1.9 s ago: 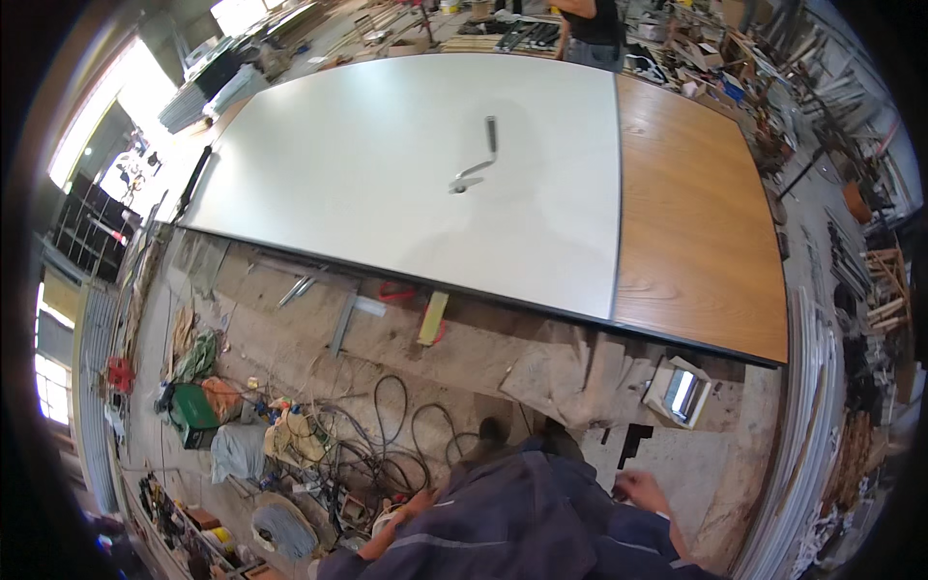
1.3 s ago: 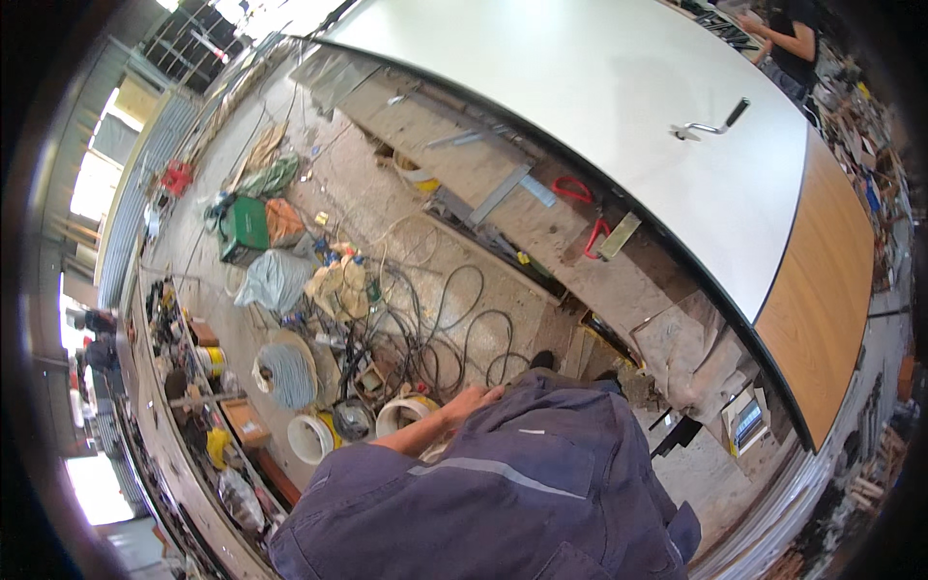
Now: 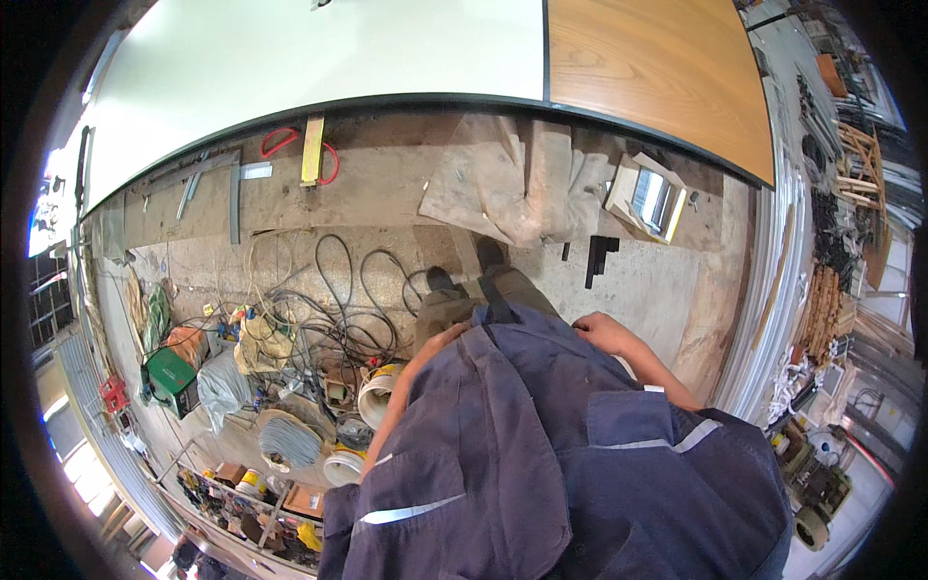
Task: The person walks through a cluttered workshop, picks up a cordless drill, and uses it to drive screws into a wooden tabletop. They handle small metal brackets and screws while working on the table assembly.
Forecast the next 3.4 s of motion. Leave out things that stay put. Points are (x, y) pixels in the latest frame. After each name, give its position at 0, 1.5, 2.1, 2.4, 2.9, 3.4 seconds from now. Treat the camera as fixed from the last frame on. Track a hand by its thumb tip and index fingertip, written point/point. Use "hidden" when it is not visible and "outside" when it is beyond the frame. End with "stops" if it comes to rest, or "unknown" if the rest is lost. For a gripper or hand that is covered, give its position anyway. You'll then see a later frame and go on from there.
left hand: (469, 332)/(470, 328) (530, 359)/(544, 363) (527, 347)/(545, 356) (523, 343)/(542, 351) (523, 341)/(543, 347) (500, 343)/(520, 349)
right hand: (573, 334)/(573, 332) (535, 319)/(545, 323) (533, 316)/(544, 320) (527, 308)/(537, 313) (518, 307)/(529, 311) (497, 318)/(505, 316)

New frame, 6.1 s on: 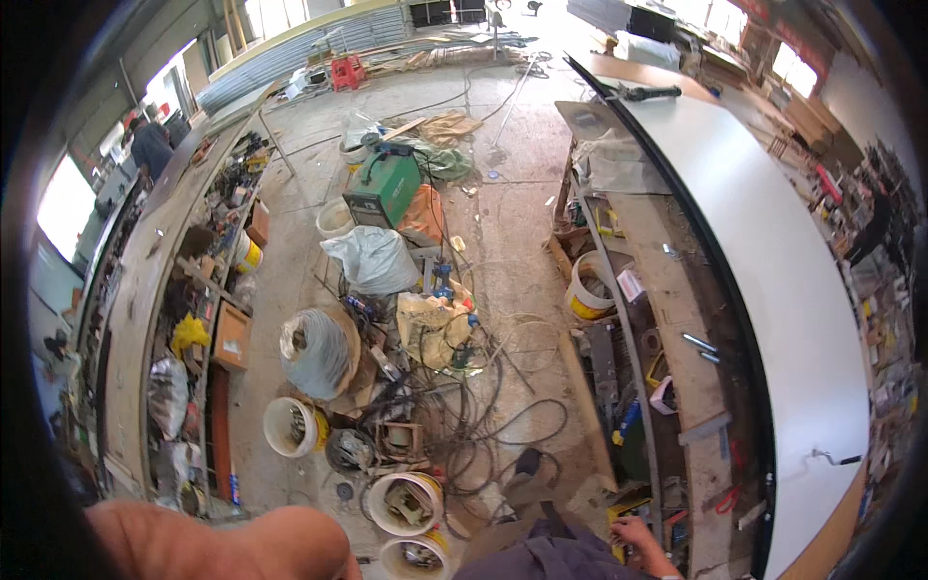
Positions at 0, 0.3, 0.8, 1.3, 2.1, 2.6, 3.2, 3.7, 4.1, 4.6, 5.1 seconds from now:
left hand: (238, 578)/(178, 507) (267, 334)/(262, 260) (332, 164)/(345, 144) (436, 350)/(433, 345) (439, 393)/(429, 387) (438, 388)/(430, 382) (440, 387)/(430, 382) (445, 386)/(433, 384) (432, 400)/(425, 395) (436, 424)/(431, 410) (522, 355)/(516, 365)
right hand: (611, 528)/(608, 528) (614, 482)/(611, 486) (594, 472)/(591, 477) (533, 458)/(542, 459) (522, 453)/(543, 449) (525, 446)/(547, 444) (521, 443)/(542, 441) (523, 448)/(542, 448) (524, 450)/(543, 450) (514, 460)/(530, 461) (532, 455)/(540, 462)

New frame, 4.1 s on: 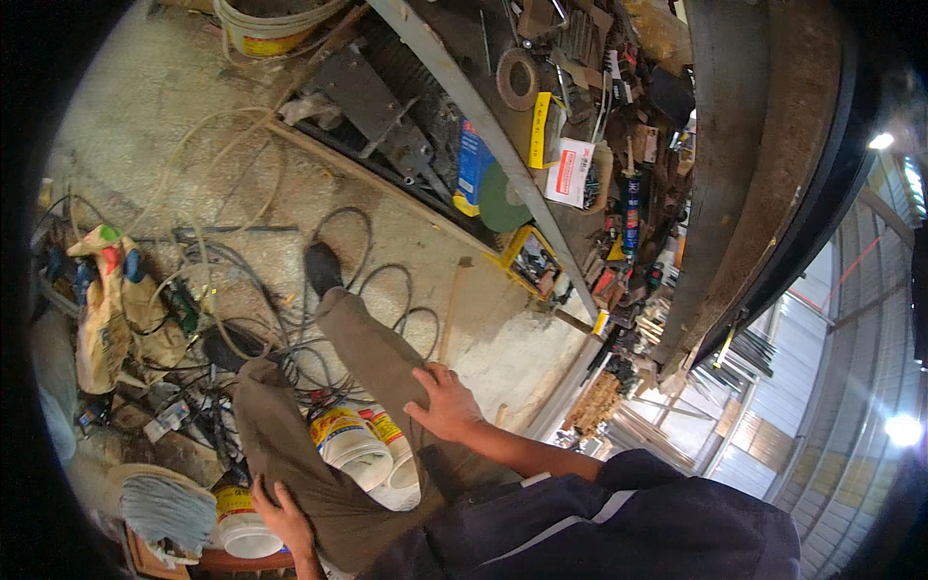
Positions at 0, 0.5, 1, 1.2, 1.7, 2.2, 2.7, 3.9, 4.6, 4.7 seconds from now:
left hand: (275, 485)/(257, 478) (314, 488)/(281, 476) (412, 574)/(397, 552) unknown
right hand: (409, 406)/(419, 369) (415, 427)/(418, 391) (435, 421)/(432, 388) (444, 401)/(442, 372) (459, 366)/(452, 353) (469, 399)/(457, 391) (416, 449)/(397, 452) (491, 466)/(479, 462) (487, 433)/(483, 430) (493, 430)/(487, 427)

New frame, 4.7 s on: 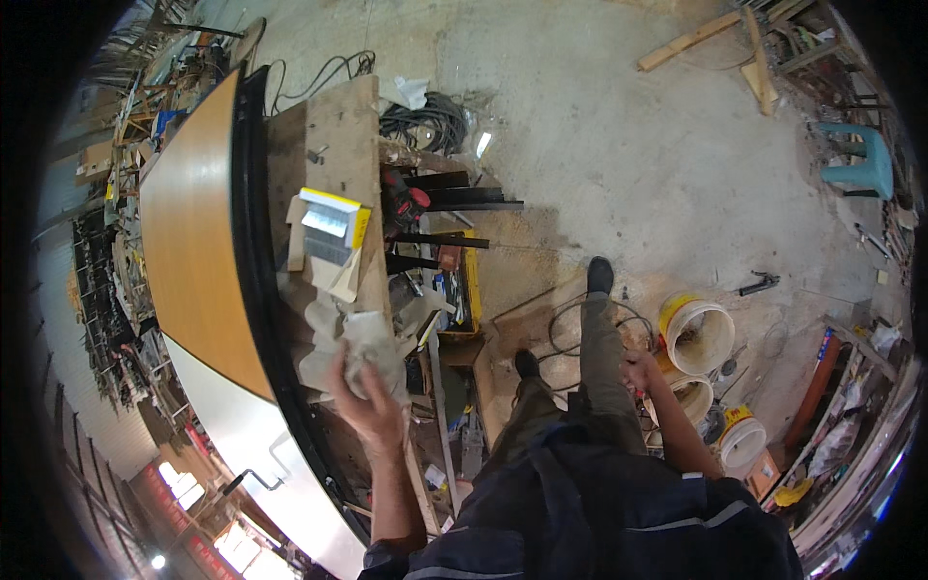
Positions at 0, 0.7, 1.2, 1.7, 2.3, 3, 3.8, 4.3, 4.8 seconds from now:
teal and black cordless drill: hidden hidden (355, 195) (355, 195) (355, 195) (326, 221) (394, 232) (588, 277) (117, 344)
left hand: (368, 366)/(344, 348) (365, 348)/(356, 342) (357, 354)/(352, 349) (359, 349)/(353, 345) (387, 246)/(373, 246) (337, 242)/(311, 245) (417, 277)/(385, 283) (586, 354)/(563, 327) (180, 392)/(167, 399)
right hand: (620, 368)/(618, 366) (553, 271)/(552, 272) (590, 322)/(591, 321) (609, 339)/(607, 331) (601, 349)/(601, 342) (616, 346)/(615, 341) (610, 344)/(610, 340) (634, 332)/(633, 336) (663, 318)/(659, 318)

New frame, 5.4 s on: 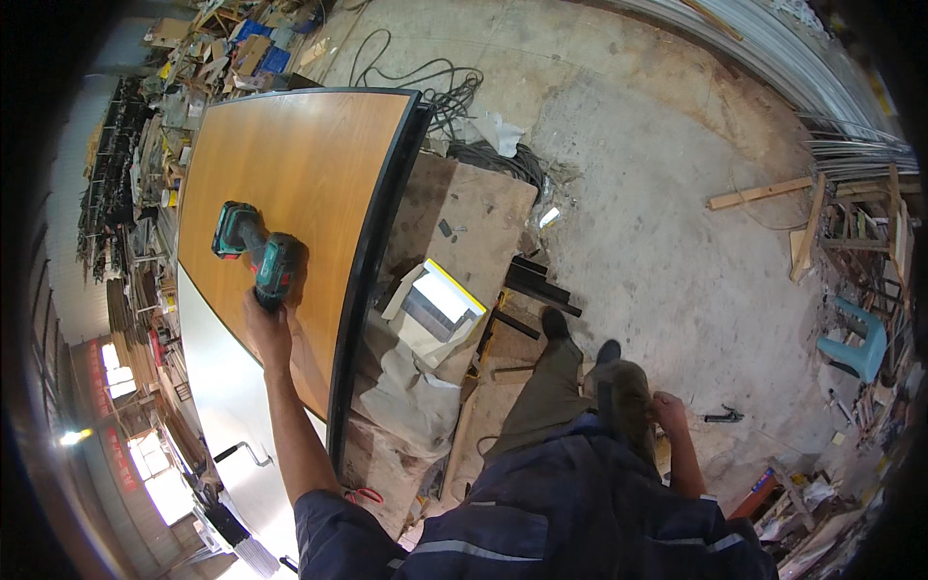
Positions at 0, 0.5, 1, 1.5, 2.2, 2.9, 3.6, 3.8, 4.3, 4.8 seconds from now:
yellow-handled rubber mallet: (418, 237) (418, 237) (418, 237) (401, 249) (619, 336) (411, 339) (404, 349) (414, 352) (421, 478) (381, 463)
left hand: (278, 305)/(260, 286) (484, 380)/(479, 361) (414, 298)/(401, 304) (433, 299)/(411, 296) (601, 408)/(589, 381) (436, 403)/(412, 386) (449, 397)/(408, 381) (457, 394)/(413, 376) (399, 502)/(392, 484) (397, 468)/(373, 466)
right hand: (652, 402)/(648, 405) (638, 366)/(636, 367) (649, 372)/(646, 374) (651, 374)/(647, 376) (659, 368)/(655, 369) (655, 358)/(651, 360) (652, 359)/(648, 359) (661, 354)/(655, 353) (663, 332)/(660, 335) (649, 347)/(645, 349)

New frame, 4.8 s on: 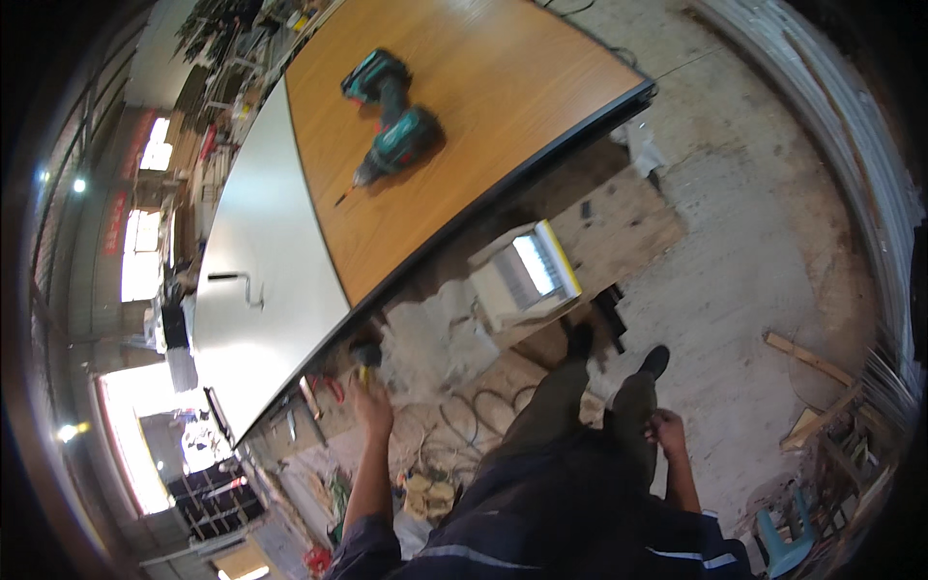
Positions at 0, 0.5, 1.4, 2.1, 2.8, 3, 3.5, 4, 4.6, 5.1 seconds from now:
yellow-handled rubber mallet: (365, 373) (371, 379) (388, 383) (388, 383) hidden hidden hidden hidden hidden hidden
left hand: (376, 385)/(354, 370) (376, 378)/(370, 376) (667, 304)/(662, 302) (698, 104)/(696, 107) (522, 45)/(495, 44) (519, 44)/(493, 46) (479, 31)/(468, 48) outside unknown
right hand: (652, 418)/(647, 417) (671, 415)/(667, 415) (734, 434)/(729, 431) (787, 244)/(779, 244) (762, 81)/(759, 87) (739, 56)/(738, 63) outside/(631, 2) outside outside outside

